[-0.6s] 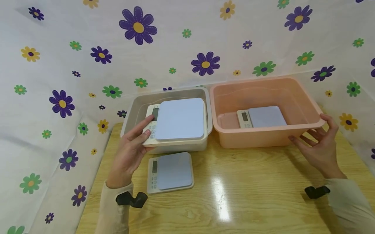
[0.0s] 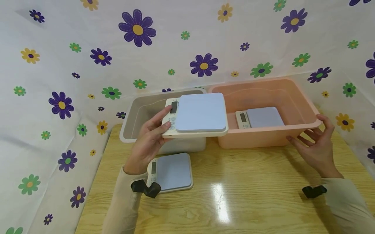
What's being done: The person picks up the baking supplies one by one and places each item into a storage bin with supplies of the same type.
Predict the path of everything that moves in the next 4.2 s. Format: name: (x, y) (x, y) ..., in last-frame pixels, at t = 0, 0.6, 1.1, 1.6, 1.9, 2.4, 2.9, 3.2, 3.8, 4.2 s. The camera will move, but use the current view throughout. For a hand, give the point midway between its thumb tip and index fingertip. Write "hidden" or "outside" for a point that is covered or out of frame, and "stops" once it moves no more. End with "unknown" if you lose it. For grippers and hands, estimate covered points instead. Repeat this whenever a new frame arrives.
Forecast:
white digital kitchen scale: (195, 114) (211, 107) (229, 106) (248, 99) (256, 101) (266, 103) (268, 106) (268, 108) (262, 118) (262, 118)
left hand: (171, 115) (186, 107) (204, 102) (225, 97) (234, 96) (245, 97) (249, 99) (252, 101) (258, 103) (249, 100)

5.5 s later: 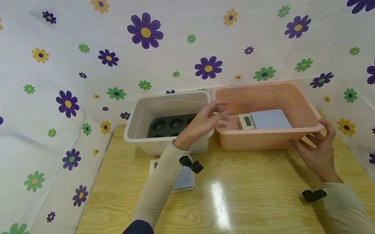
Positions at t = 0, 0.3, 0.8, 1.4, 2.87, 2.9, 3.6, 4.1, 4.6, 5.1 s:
white digital kitchen scale: (182, 177) (182, 177) (182, 177) (182, 177) (182, 177) (182, 177) (182, 177) (182, 177) (182, 177) (173, 173)
left hand: (229, 108) (225, 111) (218, 120) (210, 129) (185, 153) (184, 154) (162, 158) (159, 165) (160, 172) (165, 176)

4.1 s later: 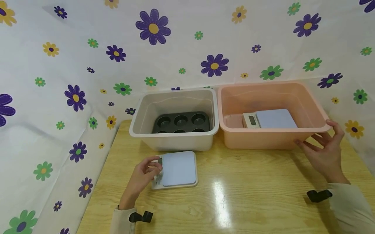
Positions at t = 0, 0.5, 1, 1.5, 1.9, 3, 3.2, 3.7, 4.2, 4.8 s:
white digital kitchen scale: (175, 170) (175, 170) (181, 165) (182, 164) (186, 163) (188, 161) (192, 158) hidden (227, 133) (222, 123)
left hand: (162, 161) (163, 168) (169, 172) (167, 171) (165, 172) (162, 171) (163, 170) (167, 165) (173, 151) (183, 135)

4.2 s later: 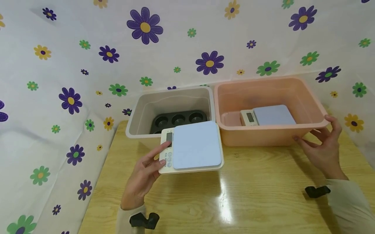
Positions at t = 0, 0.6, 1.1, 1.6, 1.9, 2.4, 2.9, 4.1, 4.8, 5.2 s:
white digital kitchen scale: (192, 147) (203, 132) (216, 126) (227, 121) (237, 118) (247, 110) (249, 109) (261, 102) (267, 101) (269, 103)
left hand: (169, 151) (179, 135) (191, 128) (203, 122) (211, 118) (220, 111) (222, 109) (237, 102) (245, 99) (249, 100)

